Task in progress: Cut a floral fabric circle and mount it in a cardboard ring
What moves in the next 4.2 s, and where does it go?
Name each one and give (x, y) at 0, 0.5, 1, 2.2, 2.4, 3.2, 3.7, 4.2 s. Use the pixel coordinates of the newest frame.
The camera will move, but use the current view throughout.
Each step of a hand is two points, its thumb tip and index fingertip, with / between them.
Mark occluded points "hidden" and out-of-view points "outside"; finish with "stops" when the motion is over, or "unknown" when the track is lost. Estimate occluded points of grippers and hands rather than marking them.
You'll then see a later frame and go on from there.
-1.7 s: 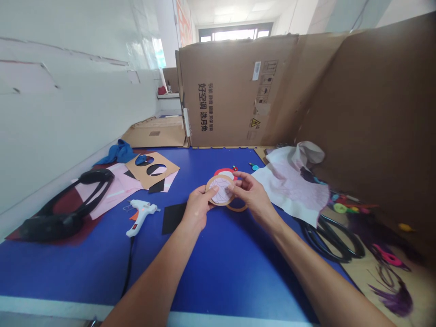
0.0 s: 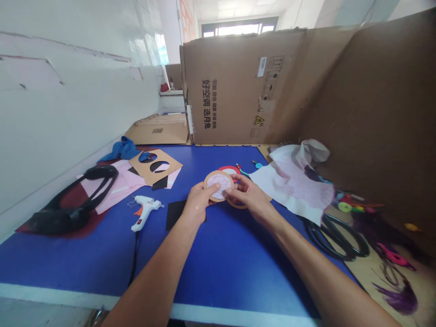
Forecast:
floral fabric circle in cardboard ring: (219, 186) (219, 185) (226, 199) (224, 195) (223, 195) (96, 228) (124, 242) (128, 252)
left hand: (222, 184)/(220, 183) (221, 183)/(219, 182) (230, 195)/(228, 191) (225, 190)/(221, 188) (225, 190)/(221, 188) (95, 225)/(96, 217) (123, 235)/(127, 229) (128, 248)/(128, 242)
right hand: (225, 189)/(227, 179) (222, 193)/(224, 180) (231, 192)/(230, 175) (231, 188)/(231, 173) (231, 186)/(230, 175) (172, 231)/(173, 220) (132, 232)/(136, 237) (129, 217)/(130, 231)

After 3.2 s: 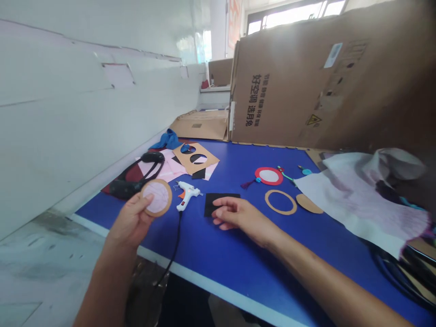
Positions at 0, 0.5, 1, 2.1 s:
floral fabric circle in cardboard ring: (156, 198) (174, 214) (179, 222) (215, 192)
white hot glue gun: (188, 193) (188, 193) (187, 194) (290, 190)
left hand: (156, 195)/(156, 190) (175, 209)/(175, 205) (181, 219)/(178, 215) (220, 189)/(218, 186)
right hand: (214, 215)/(214, 206) (180, 208)/(182, 213) (176, 196)/(178, 207) (283, 190)/(278, 191)

